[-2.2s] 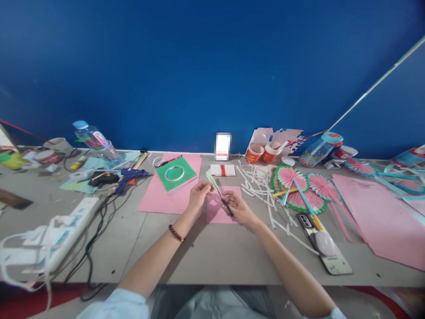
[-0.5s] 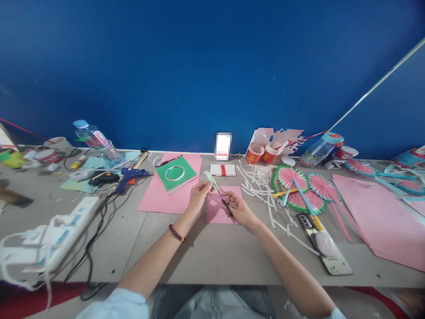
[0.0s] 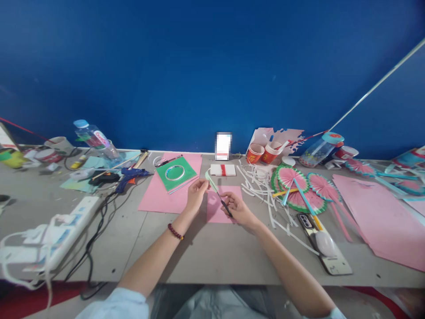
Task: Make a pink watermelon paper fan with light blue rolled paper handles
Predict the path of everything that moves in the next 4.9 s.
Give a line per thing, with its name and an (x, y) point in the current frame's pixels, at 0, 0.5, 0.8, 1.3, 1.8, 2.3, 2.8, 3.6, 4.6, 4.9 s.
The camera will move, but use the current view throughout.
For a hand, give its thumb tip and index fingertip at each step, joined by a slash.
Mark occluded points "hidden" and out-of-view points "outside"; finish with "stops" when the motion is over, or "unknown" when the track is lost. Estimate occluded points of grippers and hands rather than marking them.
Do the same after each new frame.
left hand: (209, 182)/(209, 187) (209, 182)/(209, 186) (209, 182)/(209, 187) (210, 182)/(209, 187) (211, 183)/(210, 188) (215, 186)/(213, 191) (216, 187)/(214, 191) (216, 187)/(214, 191) (217, 187)/(214, 192) (211, 183)/(211, 189)

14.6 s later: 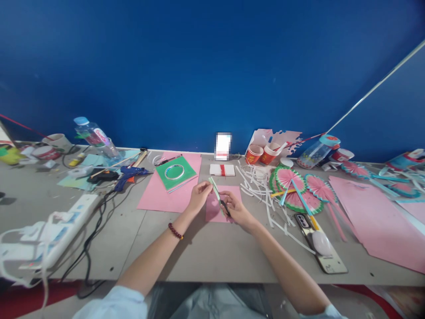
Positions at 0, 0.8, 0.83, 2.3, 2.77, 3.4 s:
black-handled scissors: (222, 203) (222, 203) (222, 203) (222, 201) (222, 199) (238, 185)
light green paper strip: (214, 188) (215, 188) (215, 188) (215, 188) (214, 191) (208, 194)
left hand: (213, 186)/(212, 193) (214, 186)/(211, 193) (214, 186)/(211, 193) (214, 187)/(212, 192) (211, 186)/(212, 187) (205, 184)/(201, 190)
right hand: (220, 205)/(220, 195) (220, 206)/(220, 196) (220, 206)/(220, 196) (220, 204)/(222, 194) (222, 201)/(221, 194) (236, 189)/(238, 185)

